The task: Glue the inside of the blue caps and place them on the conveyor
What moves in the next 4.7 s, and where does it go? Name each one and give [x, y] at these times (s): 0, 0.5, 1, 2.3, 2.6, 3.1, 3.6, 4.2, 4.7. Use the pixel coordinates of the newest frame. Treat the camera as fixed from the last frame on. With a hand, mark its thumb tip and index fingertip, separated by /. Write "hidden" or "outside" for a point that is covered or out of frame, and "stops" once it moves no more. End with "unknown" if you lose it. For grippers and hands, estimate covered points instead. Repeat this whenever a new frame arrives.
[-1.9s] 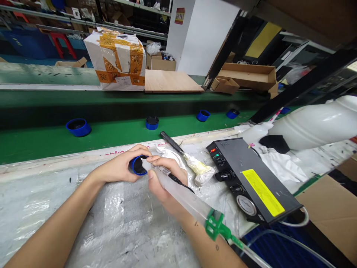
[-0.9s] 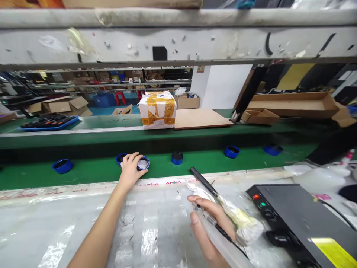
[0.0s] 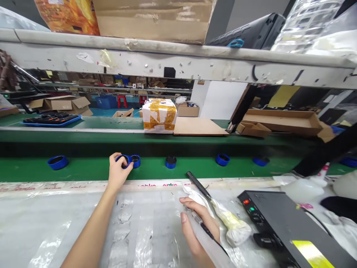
glue syringe with green adapter: [211, 246] [226, 235] [213, 229] [212, 229] [213, 231] [208, 230] [205, 232] [203, 234] [201, 233]
blue cap: [123, 161] [167, 191] [169, 193] [170, 194] stops
left hand: [132, 163]/[126, 167] [172, 207]/[175, 186] [172, 204]/[175, 190] [170, 203]/[176, 191] [168, 204]/[176, 191] [172, 207]/[177, 192] stops
right hand: [185, 212]/[185, 203] [194, 204]/[195, 199] [187, 204]/[185, 199] [185, 208]/[183, 204] [182, 210]/[181, 205] [179, 210]/[179, 206] [175, 211]/[175, 204] [174, 210]/[174, 203] [174, 209]/[176, 200]

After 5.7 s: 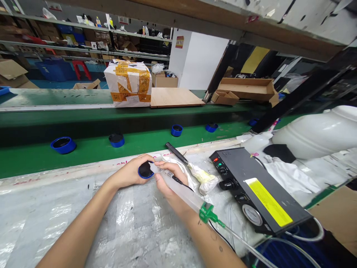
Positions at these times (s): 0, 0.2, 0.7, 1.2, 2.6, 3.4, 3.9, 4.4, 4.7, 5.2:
glue syringe with green adapter: [183, 193] [183, 192] [188, 192] [187, 193] [190, 198] [191, 194] [193, 193] [185, 190] stops
blue cap: [146, 170] [145, 170] [145, 170] [146, 170] [110, 140] [96, 140] stops
blue cap: [117, 140] [117, 140] [117, 140] [117, 140] [117, 140] [93, 152] [140, 161] [142, 165] stops
left hand: [148, 177]/[156, 165] [148, 177]/[156, 164] [149, 177]/[155, 164] [148, 177]/[155, 164] [118, 144]/[107, 136] [99, 160]/[94, 150] [142, 171]/[148, 155] [144, 174]/[153, 159] stops
right hand: [157, 174]/[158, 168] [159, 174]/[159, 167] [162, 173]/[161, 166] [162, 174]/[162, 168] [165, 173]/[164, 166] [166, 172]/[163, 168] [166, 173]/[164, 166] [162, 172]/[160, 167] stops

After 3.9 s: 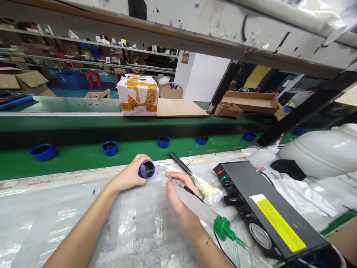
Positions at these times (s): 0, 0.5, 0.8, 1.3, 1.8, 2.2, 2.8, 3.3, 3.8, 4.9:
glue syringe with green adapter: [196, 205] [188, 202] [189, 202] [188, 203] [188, 202] [187, 202] [187, 202] [185, 202] [184, 201] [183, 203]
blue cap: [147, 170] [148, 174] [148, 174] [148, 173] [148, 174] [148, 174] [148, 174] [148, 174] [150, 175] [152, 177]
left hand: [146, 179]/[152, 164] [148, 182]/[158, 168] [147, 182]/[157, 168] [148, 182]/[157, 168] [147, 182]/[157, 168] [147, 182]/[157, 168] [147, 182]/[157, 169] [148, 182]/[158, 169] [153, 185]/[159, 171] [151, 186]/[159, 173]
right hand: [170, 183]/[168, 176] [166, 182]/[165, 177] [165, 183]/[165, 178] [165, 183]/[164, 177] [165, 182]/[165, 177] [165, 183]/[165, 178] [163, 185]/[162, 181] [160, 186]/[161, 182] [157, 188]/[158, 182] [155, 189]/[158, 181]

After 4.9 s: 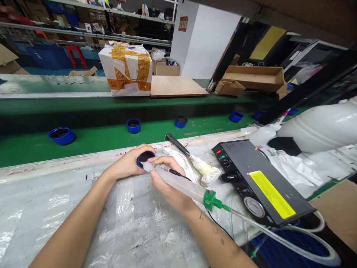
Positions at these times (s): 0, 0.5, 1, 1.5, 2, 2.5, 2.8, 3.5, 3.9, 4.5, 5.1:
glue syringe with green adapter: [181, 184] [180, 184] [181, 184] [184, 182] [189, 181] [189, 187] [190, 186] [191, 183] [198, 179] [193, 180] [196, 178]
blue cap: [146, 159] [147, 160] [147, 160] [149, 160] [149, 159] [148, 159] [147, 158] [144, 158] [99, 127] [82, 127] [61, 127]
blue cap: [133, 126] [133, 126] [133, 126] [133, 126] [133, 126] [133, 126] [133, 126] [133, 126] [133, 126] [133, 126] [144, 147]
left hand: [147, 169]/[156, 156] [150, 168]/[156, 156] [147, 168]/[156, 155] [145, 168]/[156, 154] [144, 167]/[156, 154] [145, 167]/[155, 154] [145, 167]/[155, 154] [145, 167]/[155, 154] [122, 140]/[113, 124] [107, 136]/[106, 130] [139, 155]/[140, 156]
right hand: [151, 172]/[153, 163] [151, 171]/[154, 161] [154, 168]/[157, 159] [157, 165]/[161, 158] [161, 163]/[164, 156] [161, 164]/[163, 158] [162, 164]/[164, 158] [164, 164]/[164, 159] [170, 160]/[171, 156] [167, 162]/[166, 158] [170, 160]/[170, 156]

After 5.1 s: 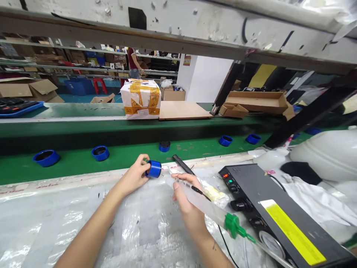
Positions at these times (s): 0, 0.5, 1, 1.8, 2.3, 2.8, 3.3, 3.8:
glue syringe with green adapter: [202, 203] [206, 203] [191, 205] [189, 208] [187, 210] [186, 211] [182, 214] [181, 213]
blue cap: [153, 169] [151, 174] [153, 176] [151, 177] stops
left hand: [147, 174]/[148, 175] [149, 180]/[155, 168] [152, 185]/[158, 171] [151, 185]/[159, 172] [150, 186]/[159, 173] [151, 187]/[159, 174] [155, 188]/[159, 174] [156, 188]/[159, 174]
right hand: [176, 182]/[176, 177] [177, 181]/[177, 178] [169, 185]/[169, 180] [165, 189]/[165, 183] [162, 192]/[163, 187] [159, 194]/[160, 188] [156, 195]/[156, 190] [156, 195]/[156, 188]

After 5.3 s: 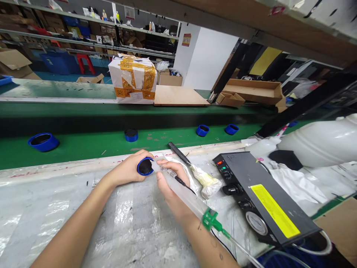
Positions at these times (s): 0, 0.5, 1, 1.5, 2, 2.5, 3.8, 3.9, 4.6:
blue cap: [146, 166] [146, 166] [145, 165] [144, 165] [84, 133] [87, 136] stops
blue cap: [131, 135] [131, 135] [131, 135] [131, 135] [131, 135] [121, 132] [146, 160] [146, 161] [145, 163]
left hand: [143, 174]/[154, 161] [144, 174]/[154, 161] [144, 173]/[154, 160] [146, 172]/[153, 160] [100, 135]/[79, 126] [123, 143]/[123, 143] [146, 171]/[154, 156] [145, 171]/[154, 157] [144, 172]/[156, 159]

